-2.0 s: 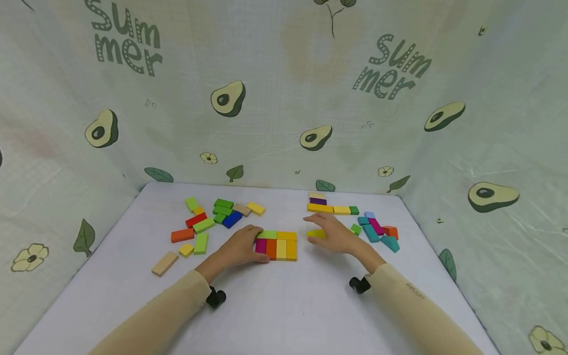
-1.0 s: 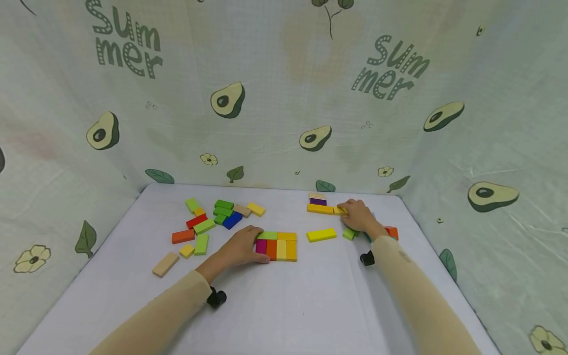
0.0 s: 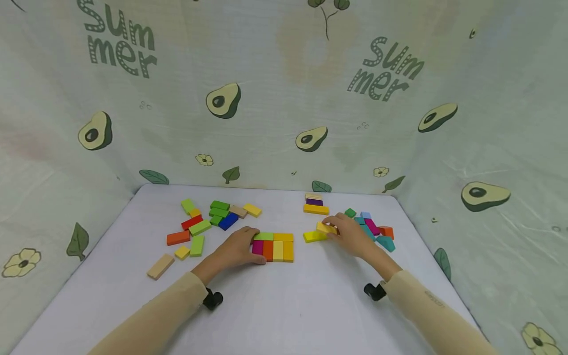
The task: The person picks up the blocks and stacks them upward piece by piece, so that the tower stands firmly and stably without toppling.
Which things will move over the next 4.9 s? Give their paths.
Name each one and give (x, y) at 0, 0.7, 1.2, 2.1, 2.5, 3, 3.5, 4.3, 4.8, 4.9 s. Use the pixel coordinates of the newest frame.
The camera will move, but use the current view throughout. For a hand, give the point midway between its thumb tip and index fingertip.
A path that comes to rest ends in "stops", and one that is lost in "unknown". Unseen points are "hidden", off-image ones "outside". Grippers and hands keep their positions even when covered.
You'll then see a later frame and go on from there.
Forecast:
pale yellow block: (326, 228) (293, 260) (284, 267) (267, 266) (263, 265) stops
right hand: (327, 232) (293, 266) (286, 272) (270, 272) (267, 271) (264, 271) (266, 269) (364, 232) (368, 237) (369, 240)

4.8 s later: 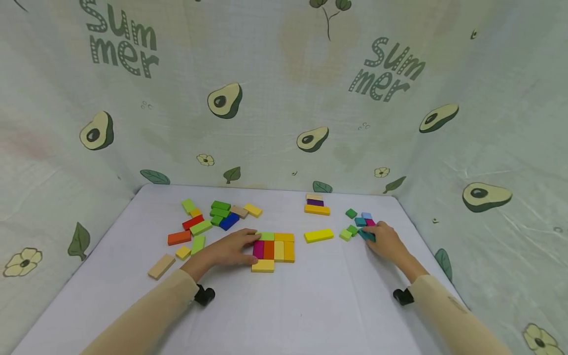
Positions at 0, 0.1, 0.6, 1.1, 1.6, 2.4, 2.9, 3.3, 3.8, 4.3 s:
teal rectangular block: (367, 235) (367, 237) (351, 256) (314, 270) (296, 270) (287, 267) stops
right hand: (369, 238) (370, 241) (353, 260) (315, 276) (297, 276) (288, 273) (284, 273) (284, 272) (313, 249) (369, 224)

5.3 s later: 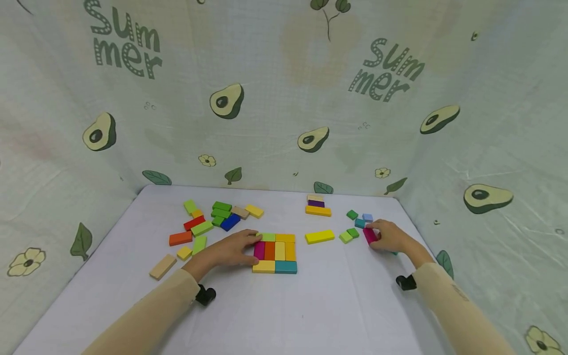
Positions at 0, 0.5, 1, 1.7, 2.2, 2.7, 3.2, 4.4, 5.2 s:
magenta block: (370, 236) (356, 231) (311, 238) (287, 250) stops
dark blue block: (231, 222) (231, 222) (231, 222) (231, 222) (231, 222) (231, 222) (231, 222) (235, 231) (261, 246)
right hand: (372, 239) (356, 234) (310, 243) (283, 252) stops

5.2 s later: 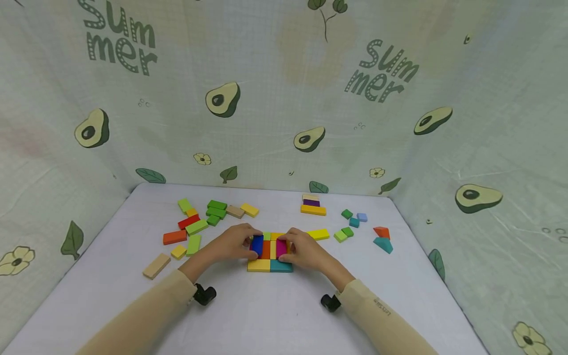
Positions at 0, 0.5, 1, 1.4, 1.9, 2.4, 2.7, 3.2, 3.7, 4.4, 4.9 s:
long bright yellow block: (319, 235) (319, 235) (319, 235) (319, 235) (313, 237) (309, 239) (295, 235) (274, 239) (271, 239) stops
right hand: (278, 252) (278, 251) (279, 252) (288, 244) (320, 238) (316, 242) (301, 241) (280, 243) (275, 244) (275, 244) (276, 251)

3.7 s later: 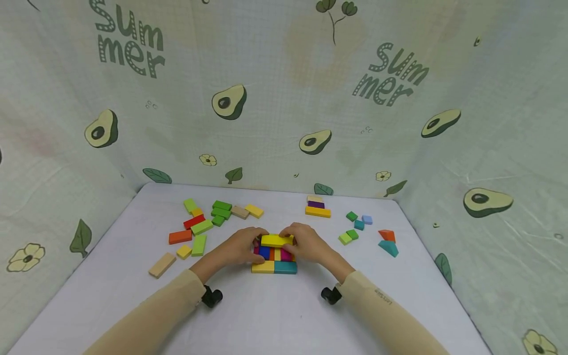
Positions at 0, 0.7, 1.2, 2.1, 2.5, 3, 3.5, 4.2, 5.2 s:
long orange-yellow block: (318, 211) (318, 211) (318, 211) (318, 211) (316, 213) (316, 215) (317, 222) (299, 237) (276, 252)
right hand: (281, 245) (280, 245) (282, 252) (299, 234) (321, 218) (321, 220) (321, 224) (303, 242) (280, 256)

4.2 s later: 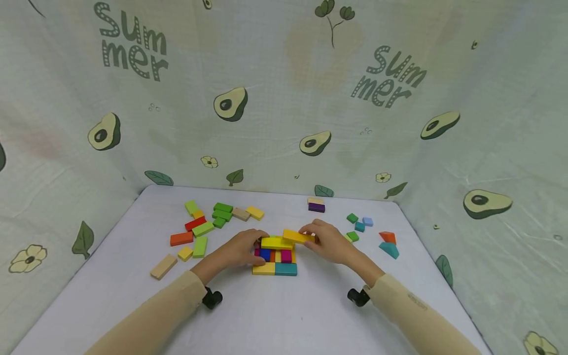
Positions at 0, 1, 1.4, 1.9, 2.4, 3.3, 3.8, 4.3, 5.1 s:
long orange-yellow block: (299, 237) (276, 252) stops
left hand: (268, 253) (268, 253) (269, 252) (269, 253) (269, 253) (269, 252) (270, 258) (268, 256) (225, 215)
right hand: (303, 242) (281, 256) (283, 252) stops

